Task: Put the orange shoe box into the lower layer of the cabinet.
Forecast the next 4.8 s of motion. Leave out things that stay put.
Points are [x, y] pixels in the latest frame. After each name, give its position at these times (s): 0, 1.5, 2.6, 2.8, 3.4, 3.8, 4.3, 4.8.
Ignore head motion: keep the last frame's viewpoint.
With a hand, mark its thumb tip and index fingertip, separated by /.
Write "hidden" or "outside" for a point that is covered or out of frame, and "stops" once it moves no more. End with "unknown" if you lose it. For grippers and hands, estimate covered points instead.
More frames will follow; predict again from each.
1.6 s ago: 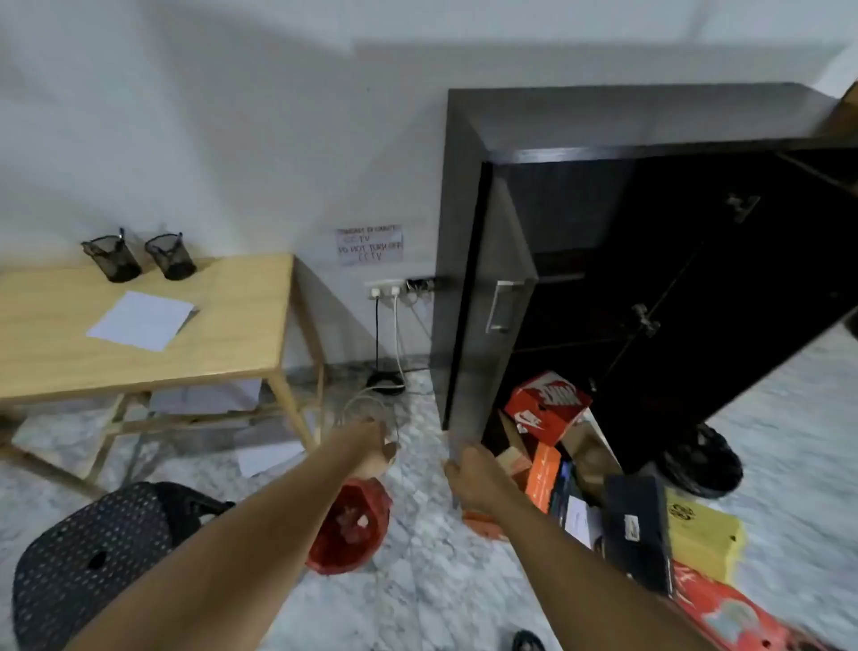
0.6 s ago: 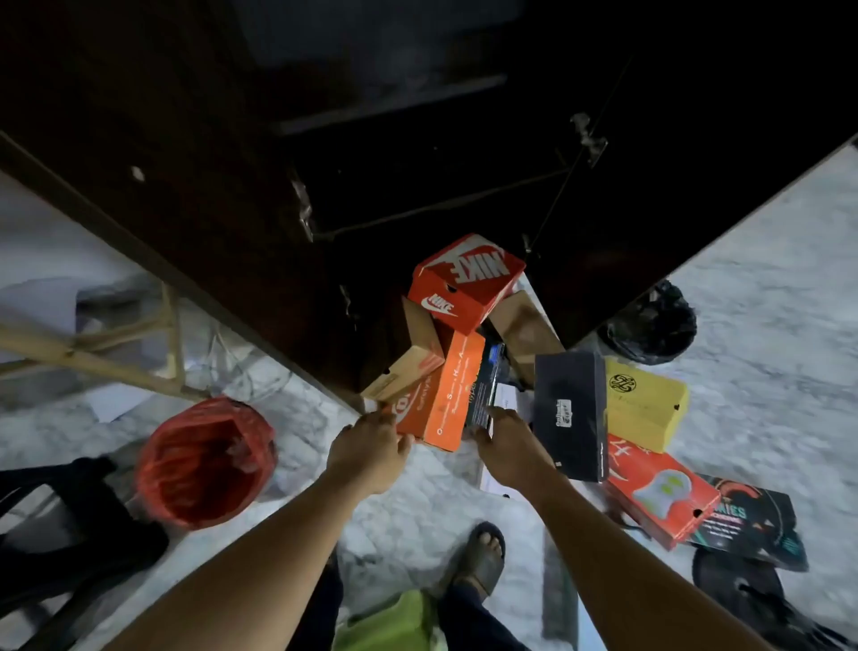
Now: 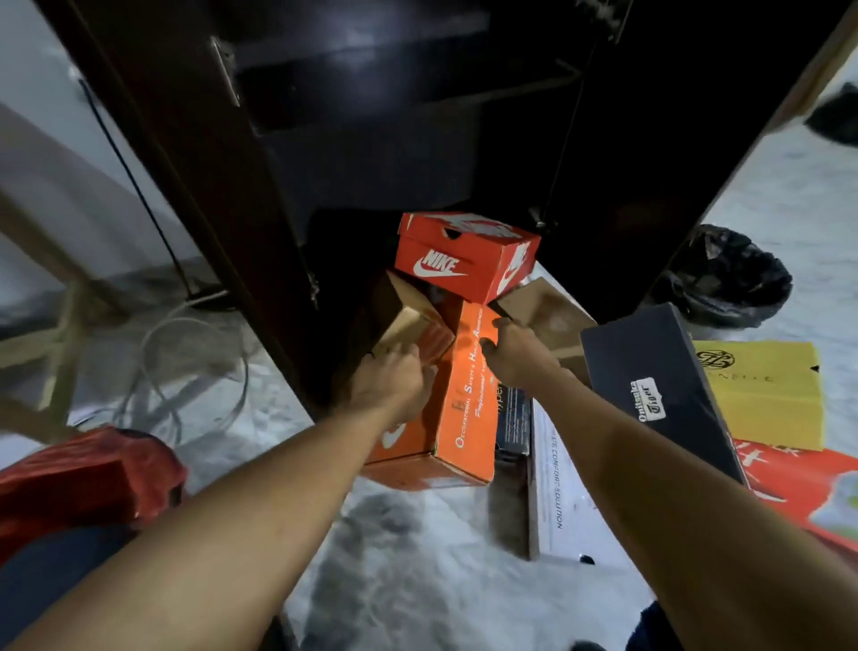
orange Dr.OSHA shoe box: [446, 403] [446, 406] [426, 436] [429, 446] [456, 478] [491, 479] [456, 361] [456, 214]
left hand: [432, 362]/[412, 358] [454, 432]/[427, 395] [441, 520]/[402, 473] [438, 541]/[379, 492] [431, 578]/[374, 505] [449, 550]/[385, 466] [400, 431]/[337, 345] [437, 265]/[363, 229]
right hand: [486, 338]/[500, 329] [464, 319]/[468, 307] [480, 388]/[508, 353] [493, 412]/[524, 380] [529, 515]/[549, 430] [579, 535]/[604, 435] [569, 402]/[601, 296] [521, 238]/[549, 180]

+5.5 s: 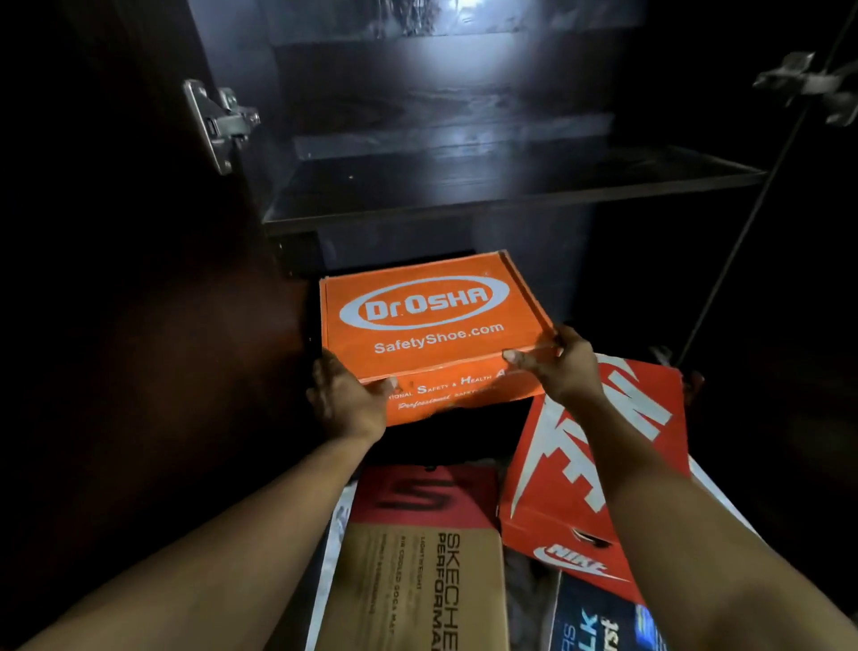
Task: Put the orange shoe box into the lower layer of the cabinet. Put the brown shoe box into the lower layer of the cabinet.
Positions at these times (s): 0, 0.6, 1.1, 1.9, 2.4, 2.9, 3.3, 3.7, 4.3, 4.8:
orange Dr.OSHA shoe box: [432, 333] [429, 363] [430, 365] [410, 345] [369, 375] stops
brown and red Skechers shoe box: [422, 557] [422, 557] [422, 557] [422, 557] [422, 557] [451, 543] [450, 546] [440, 553] [439, 547] [437, 539]
left hand: [392, 378]/[324, 351] [385, 392]/[348, 374] [355, 395]/[341, 392] [385, 395]/[342, 378] [406, 464]/[356, 418] outside/[312, 577] [374, 650]/[358, 579] [376, 645]/[359, 566] [437, 543]/[405, 445] [414, 527]/[396, 447]
right hand: [501, 356]/[533, 335] [485, 370]/[510, 360] [492, 383]/[511, 375] [449, 366]/[491, 339] [471, 455]/[489, 420] outside outside outside outside outside

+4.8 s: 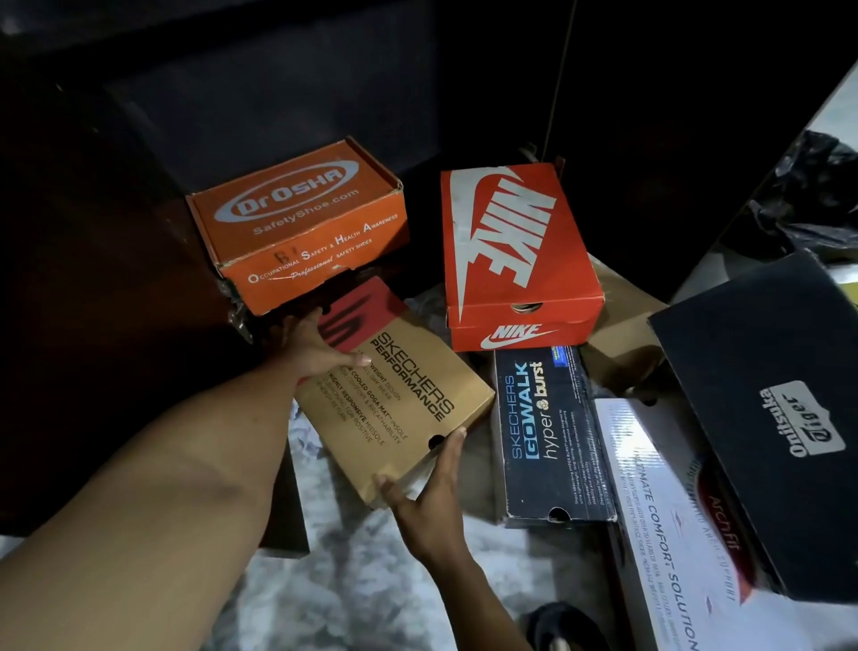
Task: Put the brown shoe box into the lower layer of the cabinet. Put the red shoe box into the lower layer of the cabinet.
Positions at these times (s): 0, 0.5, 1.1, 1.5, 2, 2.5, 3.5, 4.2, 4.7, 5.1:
brown and red Skechers shoe box: [389, 389] [397, 358] [503, 255] [500, 202] [341, 210] [302, 190] [253, 144] [258, 158] stops
red Nike shoe box: [516, 255] [516, 255] [516, 255] [516, 255] [516, 255] [516, 255] [516, 255] [516, 255] [513, 257] [509, 271]
left hand: [367, 363]/[323, 309] [377, 338]/[312, 283] [387, 301]/[331, 210] [399, 274]/[275, 162] [318, 232]/[193, 211] [297, 243]/[205, 249] [266, 212]/[209, 218] [404, 237]/[373, 225] [470, 271]/[438, 259] [521, 323]/[485, 308]
right hand: [378, 472]/[461, 422] [361, 466]/[495, 422] [699, 367]/[799, 260] outside/[752, 151] [448, 209]/[466, 177] [392, 211]/[429, 171] [328, 179]/[349, 150] [422, 171]/[450, 150] [534, 294]/[619, 296] [586, 286]/[632, 286]

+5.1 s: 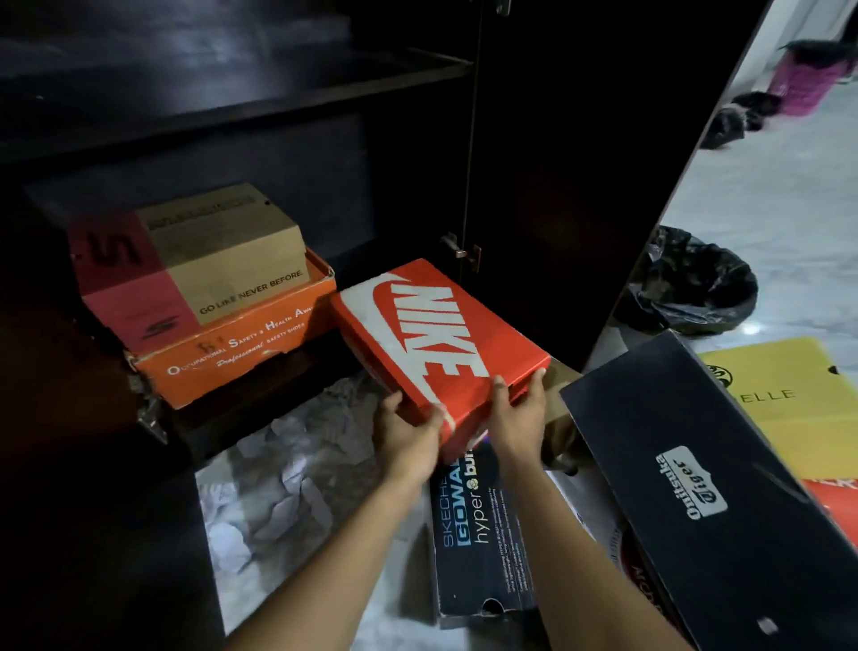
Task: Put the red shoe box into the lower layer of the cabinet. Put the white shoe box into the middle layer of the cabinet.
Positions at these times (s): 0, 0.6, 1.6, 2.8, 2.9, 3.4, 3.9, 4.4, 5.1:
red Nike shoe box: [437, 349] [440, 346] [382, 248] [201, 209] [204, 209] [221, 206] stops
left hand: [443, 404]/[410, 390] [387, 347]/[350, 328] [305, 282]/[211, 245] [133, 233]/[45, 226] [146, 235]/[44, 226] [229, 233]/[160, 221] [420, 317]/[346, 242] [551, 351]/[469, 205] [583, 420]/[561, 288]
right hand: [497, 367]/[540, 363] [515, 374]/[541, 352] [436, 317]/[480, 252] [220, 232]/[222, 192] [222, 233]/[225, 193] [273, 240]/[293, 207] [605, 288]/[615, 257] [705, 344]/[719, 298] [779, 487]/[791, 438]

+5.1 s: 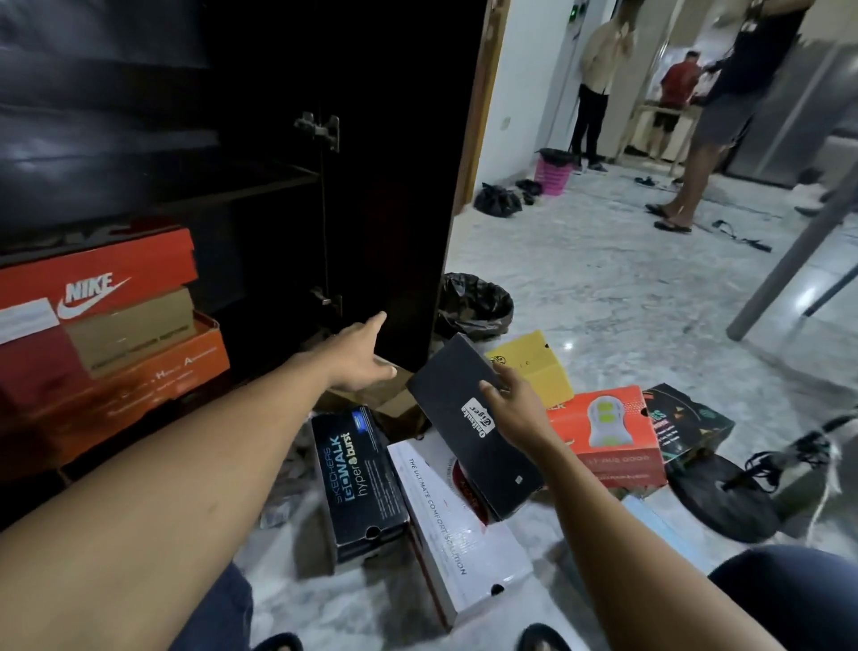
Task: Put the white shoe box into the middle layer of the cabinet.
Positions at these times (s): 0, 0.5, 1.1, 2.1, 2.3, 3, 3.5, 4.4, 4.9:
white and red Skechers ArchFit shoe box: [456, 523] [456, 523] [451, 526] [401, 516] [406, 512] [407, 533] [401, 481] [315, 163] [278, 147]
black Skechers GoWalk shoe box: [358, 481] [358, 481] [356, 486] [253, 487] [264, 498] stops
left hand: [397, 369]/[381, 307] [405, 417]/[396, 359] [376, 449]/[367, 410] [350, 509]/[332, 465] [353, 505]/[340, 462] [333, 552]/[323, 474] [323, 504]/[314, 422] [248, 153]/[183, 113] [258, 137]/[220, 115]
right hand: [479, 381]/[490, 364] [489, 433]/[504, 410] [412, 455]/[423, 437] [394, 527]/[406, 507] [400, 573]/[458, 528] [431, 596]/[479, 549] [429, 547]/[479, 494] [342, 189]/[392, 177] [302, 153]/[340, 157]

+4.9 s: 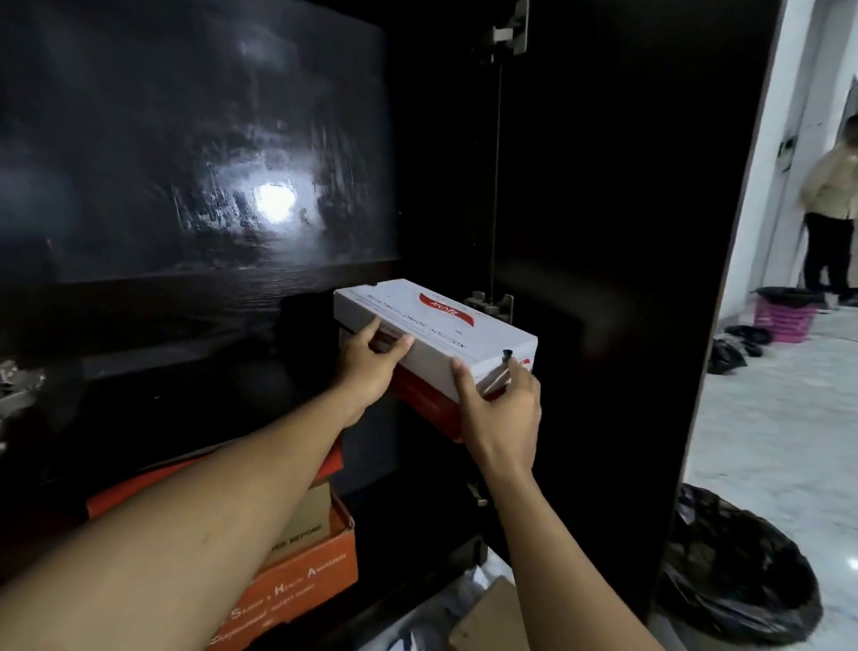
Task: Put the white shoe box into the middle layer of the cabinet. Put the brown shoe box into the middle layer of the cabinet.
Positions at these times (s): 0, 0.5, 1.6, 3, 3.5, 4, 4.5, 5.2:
white and red Skechers ArchFit shoe box: [432, 346] [414, 336] stops
plain brown shoe box with diamond logo: [491, 621] [491, 621] [491, 621] outside [509, 605] [540, 413] [483, 298] [431, 271]
left hand: [413, 333]/[381, 311] [436, 364]/[403, 335] [442, 568]/[425, 524] outside/[472, 619] [457, 624]/[431, 571] [461, 444]/[423, 373] [413, 284]/[353, 248] [436, 303]/[403, 271]
right hand: [458, 356]/[508, 351] [460, 348]/[439, 359] [504, 566]/[506, 546] outside [539, 647]/[621, 631] [610, 470]/[682, 425] [554, 301]/[601, 276] [469, 280]/[446, 295]

